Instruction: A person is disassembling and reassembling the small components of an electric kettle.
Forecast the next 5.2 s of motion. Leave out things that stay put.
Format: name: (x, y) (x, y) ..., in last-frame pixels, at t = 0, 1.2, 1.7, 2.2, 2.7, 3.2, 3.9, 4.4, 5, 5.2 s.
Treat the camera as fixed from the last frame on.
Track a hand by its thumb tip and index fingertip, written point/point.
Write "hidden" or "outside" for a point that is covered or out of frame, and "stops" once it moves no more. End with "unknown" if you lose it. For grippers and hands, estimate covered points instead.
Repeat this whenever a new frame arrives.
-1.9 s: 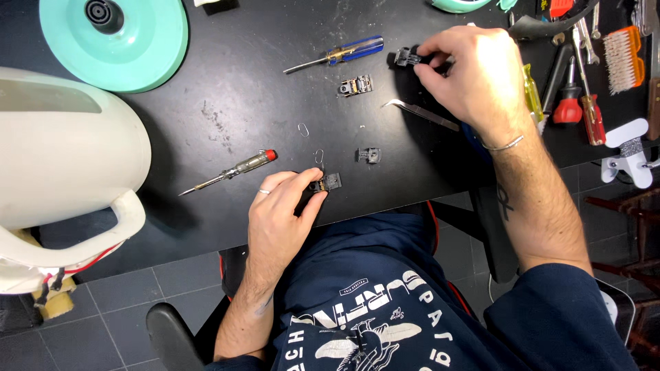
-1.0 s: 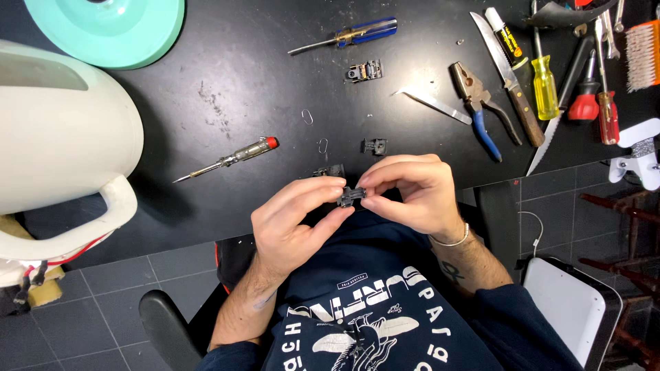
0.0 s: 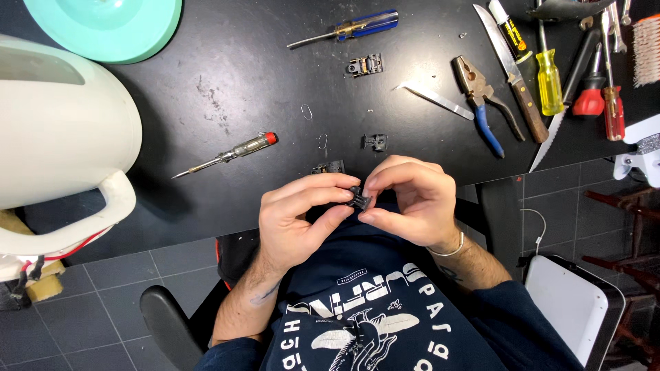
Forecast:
black plastic switch lever with prongs: (359, 200) (357, 209) (357, 209) (359, 207) (315, 167) (303, 139) (317, 168) (272, 109) (250, 86) (252, 84)
left hand: (354, 204)/(353, 196) (349, 202)/(357, 197) (350, 202)/(357, 198) (351, 204)/(356, 198) (321, 177)/(308, 165) (307, 145)/(286, 125) (321, 180)/(297, 143) (273, 122)/(262, 88) (245, 104)/(235, 53) (252, 114)/(232, 65)
right hand: (357, 215)/(367, 188) (355, 207)/(364, 204) (354, 208)/(361, 204) (355, 209)/(362, 196) (421, 184)/(398, 152) (475, 142)/(432, 121) (444, 157)/(410, 139) (429, 157)/(407, 141) (455, 140)/(420, 134) (467, 131)/(428, 130)

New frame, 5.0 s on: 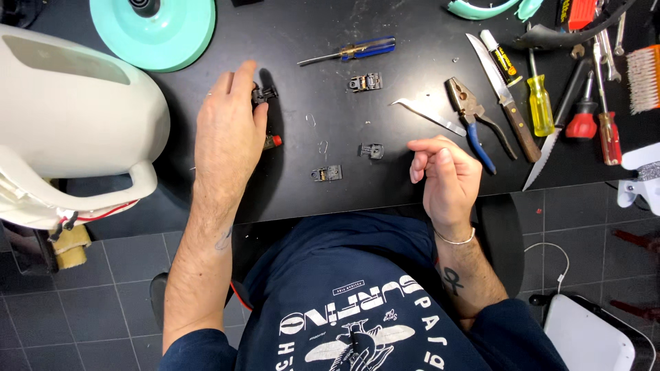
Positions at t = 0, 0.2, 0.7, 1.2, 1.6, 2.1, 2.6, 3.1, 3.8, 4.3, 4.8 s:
flat black plastic switch cover: (371, 150) (371, 150) (371, 150) (371, 150) (372, 152) (387, 152) (367, 157) (362, 163) (354, 176) (353, 185) (345, 179)
left hand: (259, 110)/(253, 66) (264, 118)/(249, 75) (281, 170)/(279, 161) (324, 182)/(311, 156) (325, 180)/(322, 154) (324, 180)/(321, 155) (322, 180)/(317, 153) (322, 180)/(319, 154) (339, 183)/(333, 159) (342, 187)/(338, 167) (338, 184)/(333, 167)
right hand: (442, 150)/(413, 144) (454, 143)/(420, 141) (485, 125)/(437, 123) (404, 146)/(417, 118) (368, 159)/(382, 119) (385, 161)/(404, 117) (364, 164)/(380, 129) (360, 169)/(367, 138) (351, 179)/(364, 145) (350, 190)/(363, 160) (347, 185)/(353, 154)

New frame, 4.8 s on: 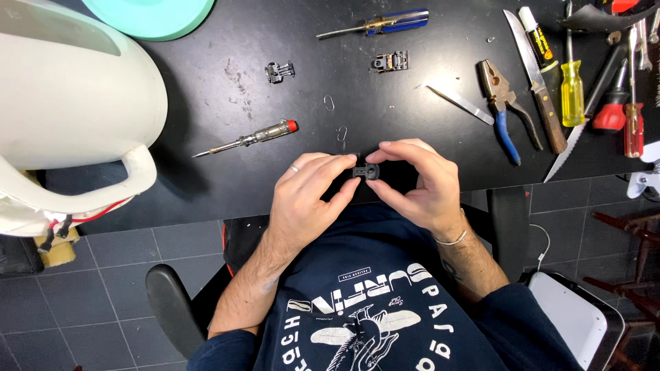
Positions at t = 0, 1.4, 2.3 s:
flat black plastic switch cover: (366, 171) (335, 179) (360, 177)
left hand: (358, 177)/(356, 159) (328, 186)/(327, 179) (336, 181)/(334, 155)

